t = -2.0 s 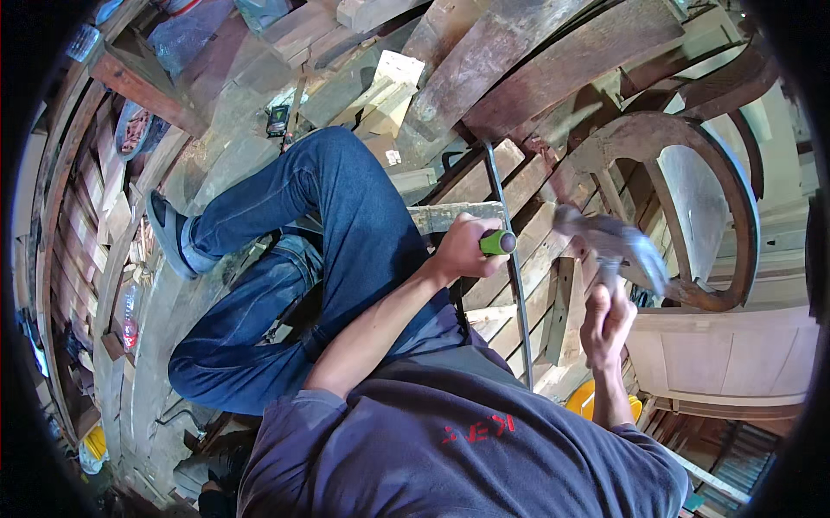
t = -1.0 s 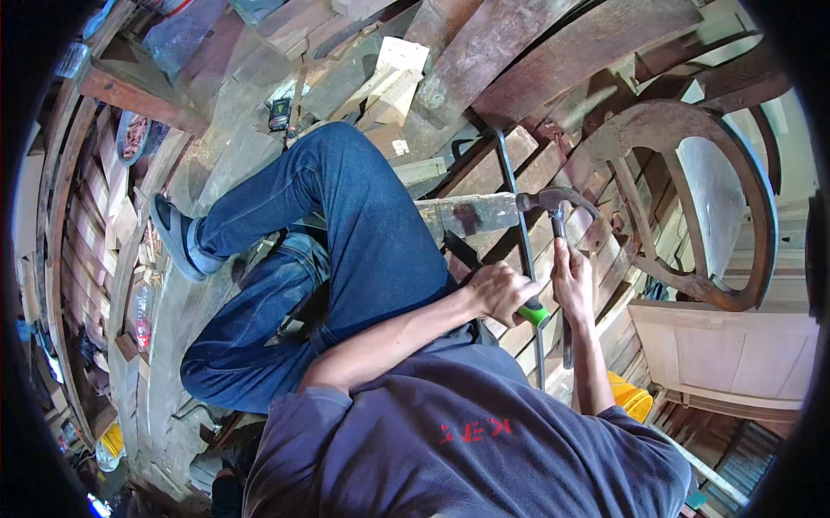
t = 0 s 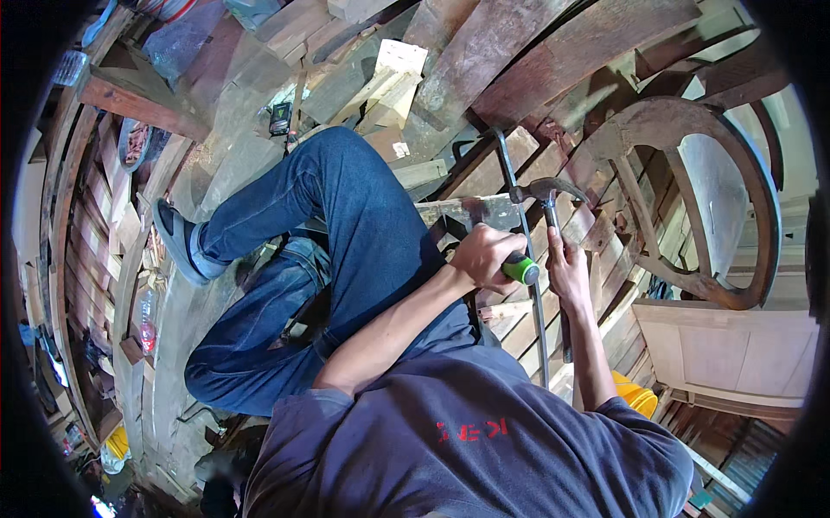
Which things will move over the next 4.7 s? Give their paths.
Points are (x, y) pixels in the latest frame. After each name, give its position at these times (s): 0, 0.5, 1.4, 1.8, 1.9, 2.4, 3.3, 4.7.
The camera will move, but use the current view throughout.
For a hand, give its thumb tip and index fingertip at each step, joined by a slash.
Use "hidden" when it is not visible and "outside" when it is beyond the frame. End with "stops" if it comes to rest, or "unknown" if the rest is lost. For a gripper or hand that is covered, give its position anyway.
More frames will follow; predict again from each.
claw hammer: (552, 231) (551, 227) (549, 231) (548, 231) (546, 231) (541, 232) (538, 233) (593, 249)
green-handled chisel: (493, 255) (452, 190) (411, 236) (410, 244) (410, 245) (412, 238) (406, 246) (476, 219)
left hand: (521, 275)/(514, 256) (478, 187)/(471, 192) (445, 232)/(430, 235) (444, 245)/(426, 245) (444, 248)/(426, 247) (445, 243)/(431, 241) (441, 248)/(426, 247) (503, 225)/(490, 220)
right hand: (552, 229)/(548, 254) (550, 228)/(550, 255) (548, 234)/(546, 256) (547, 235)/(545, 260) (545, 236)/(545, 263) (540, 235)/(545, 265) (539, 240)/(542, 268) (589, 256)/(598, 271)

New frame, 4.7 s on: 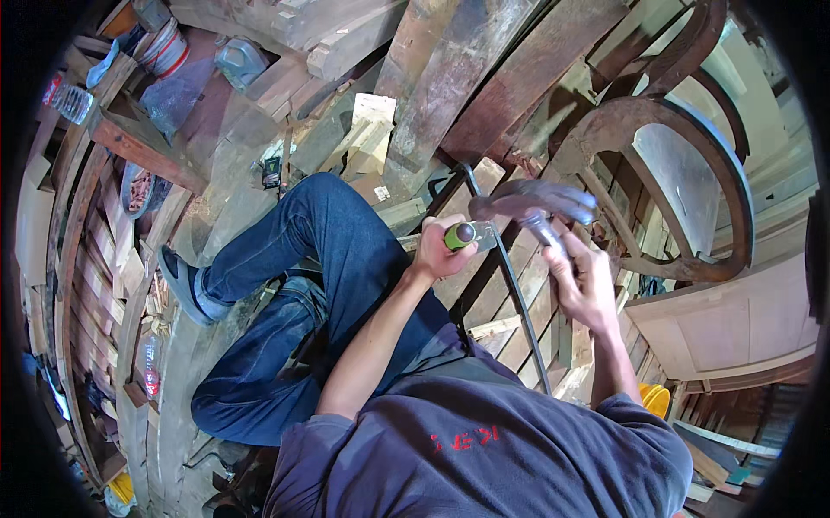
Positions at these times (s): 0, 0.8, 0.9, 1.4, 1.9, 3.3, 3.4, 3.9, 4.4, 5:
claw hammer: (554, 243) (610, 229) (539, 250) (594, 212) (544, 223) (487, 254) stops
green-handled chisel: (450, 241) (457, 236) (456, 238) (463, 246) (473, 292) (304, 166) (308, 165) stops
left hand: (475, 242)/(463, 240) (479, 239)/(466, 237) (480, 239)/(473, 233) (487, 251)/(475, 245) (498, 319)/(502, 299) (321, 148)/(315, 157) (324, 145)/(318, 155) stops
right hand: (549, 249)/(564, 263) (580, 243)/(580, 236) (540, 260)/(556, 255) (589, 222)/(575, 237) (546, 223)/(542, 249) (476, 248)/(487, 265) (477, 248)/(489, 267) (478, 250)/(488, 265) (477, 246)/(486, 261) (474, 248)/(483, 261)

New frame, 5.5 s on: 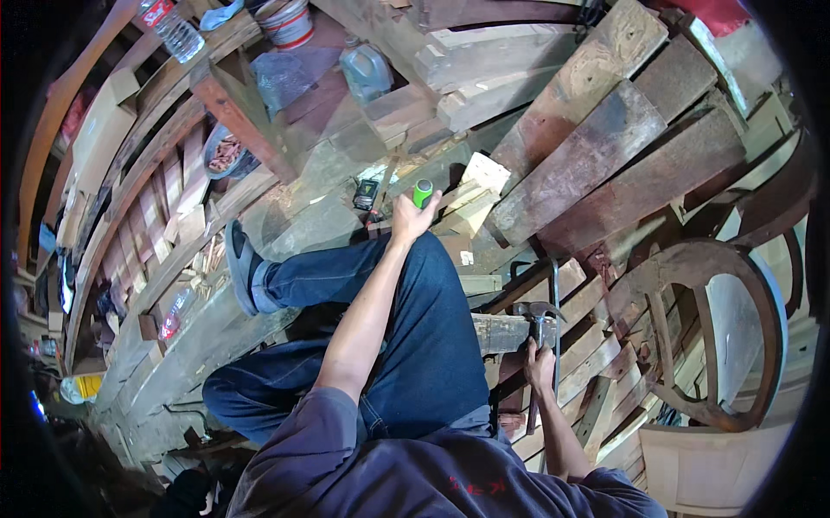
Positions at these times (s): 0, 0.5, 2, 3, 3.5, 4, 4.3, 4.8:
green-handled chisel: (419, 203) (343, 174) (360, 172) (330, 167) (295, 190) (288, 192) (292, 181) (302, 173)
left hand: (439, 193)/(426, 200) (339, 134)/(334, 148) (384, 211)/(380, 206) (374, 191)/(348, 182) (343, 211)/(329, 195) (347, 192)/(327, 178) (338, 199)/(328, 194) (352, 191)/(329, 194)

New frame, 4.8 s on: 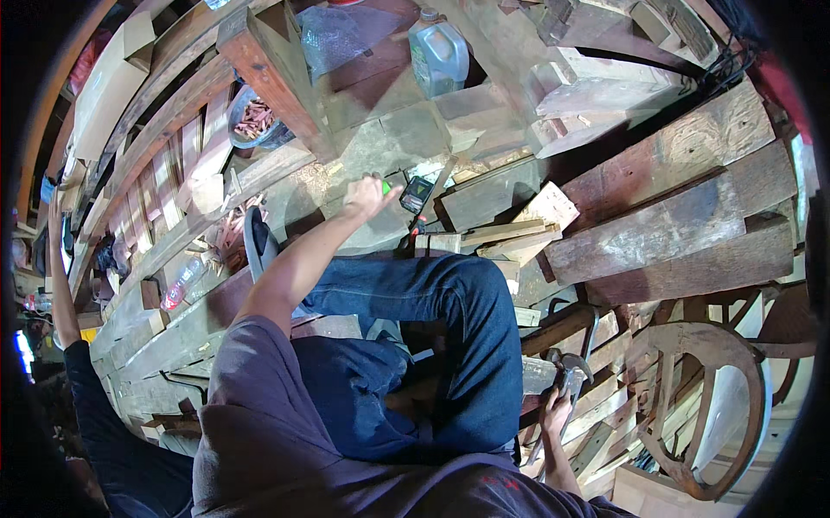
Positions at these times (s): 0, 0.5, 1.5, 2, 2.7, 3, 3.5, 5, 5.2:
claw hammer: (563, 391) (563, 393) (563, 393) (561, 389) (559, 391) (559, 389) (558, 382) (562, 412) (562, 412)
green-handled chisel: (368, 193) (377, 202) (354, 216) stops
rasp with red and black handle: (431, 202) (431, 202) (431, 202) (426, 196) (431, 199) (426, 197) (422, 177) hidden hidden
left hand: (403, 186)/(373, 183) (409, 198)/(379, 197) (444, 209)/(432, 217) (432, 219)/(425, 218) (421, 220)/(415, 211) (427, 213)/(417, 206) (427, 185)/(418, 189) (480, 350)/(451, 304) (459, 316)/(443, 279)
right hand: (557, 387)/(557, 392) (557, 388)/(557, 391) (557, 388)/(559, 392) (555, 388)/(560, 389) (555, 388)/(557, 391) (554, 386)/(556, 389) (552, 387)/(555, 393) (511, 293)/(505, 301) (452, 334)/(453, 334)

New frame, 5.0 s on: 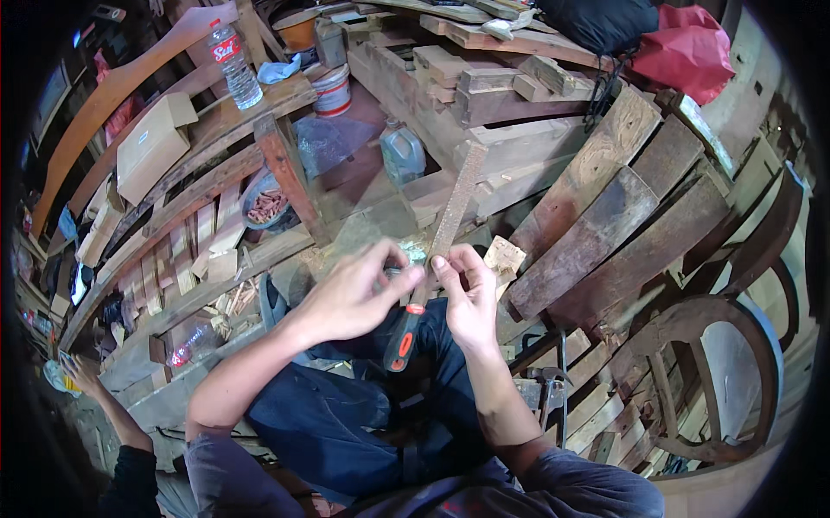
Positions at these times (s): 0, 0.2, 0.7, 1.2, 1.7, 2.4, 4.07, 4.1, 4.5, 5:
rasp with red and black handle: (437, 254) (407, 272) (394, 288) (384, 281) (372, 261) (379, 289) (316, 341) (315, 340) (310, 333) (314, 333)
left hand: (419, 279)/(402, 265) (403, 257)/(394, 245) (398, 244)/(398, 251) (391, 236)/(384, 239) (361, 210)/(337, 234) (359, 234)/(355, 248) (255, 327)/(245, 327) stops
right hand: (437, 257)/(437, 266) (407, 286)/(408, 289) (402, 302)/(386, 306) (411, 314)/(369, 325) (388, 334)/(394, 334) (420, 348)/(419, 371) (336, 358)/(344, 354) (337, 358)/(345, 355) (331, 351)/(336, 348) (335, 352)/(339, 348)

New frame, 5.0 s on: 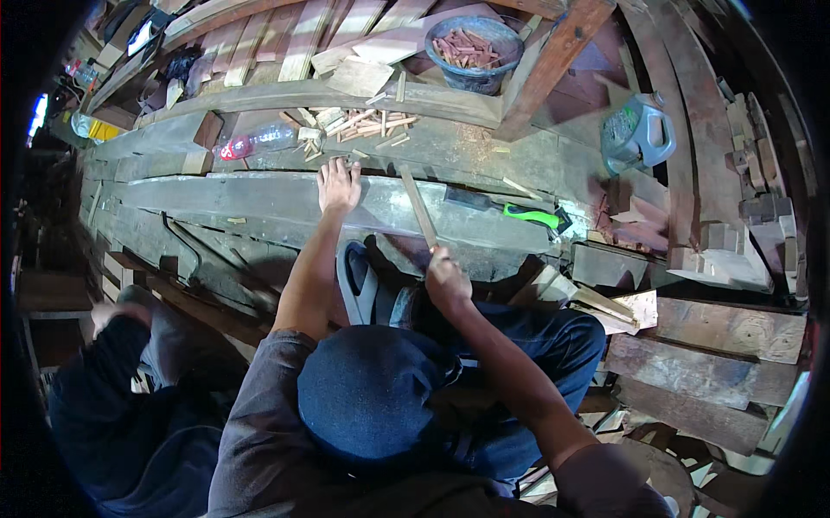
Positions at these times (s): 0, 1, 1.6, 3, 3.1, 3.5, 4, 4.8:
rasp with red and black handle: (427, 227) (433, 235) (435, 242) (484, 258) (483, 257) (456, 264) (434, 227) (441, 239)
left hand: (356, 164)/(342, 160) (358, 164)/(339, 159) (357, 168)/(337, 161) (410, 223)/(402, 194) (421, 234)/(420, 207) (361, 169)/(342, 154) (364, 167)/(343, 156) (359, 169)/(339, 162)
right hand: (435, 264)/(442, 261) (444, 270)/(452, 270) (446, 275)/(452, 269) (484, 305)/(485, 304) (484, 304)/(485, 303) (464, 312)/(470, 301) (432, 260)/(444, 258) (445, 269)/(459, 267)

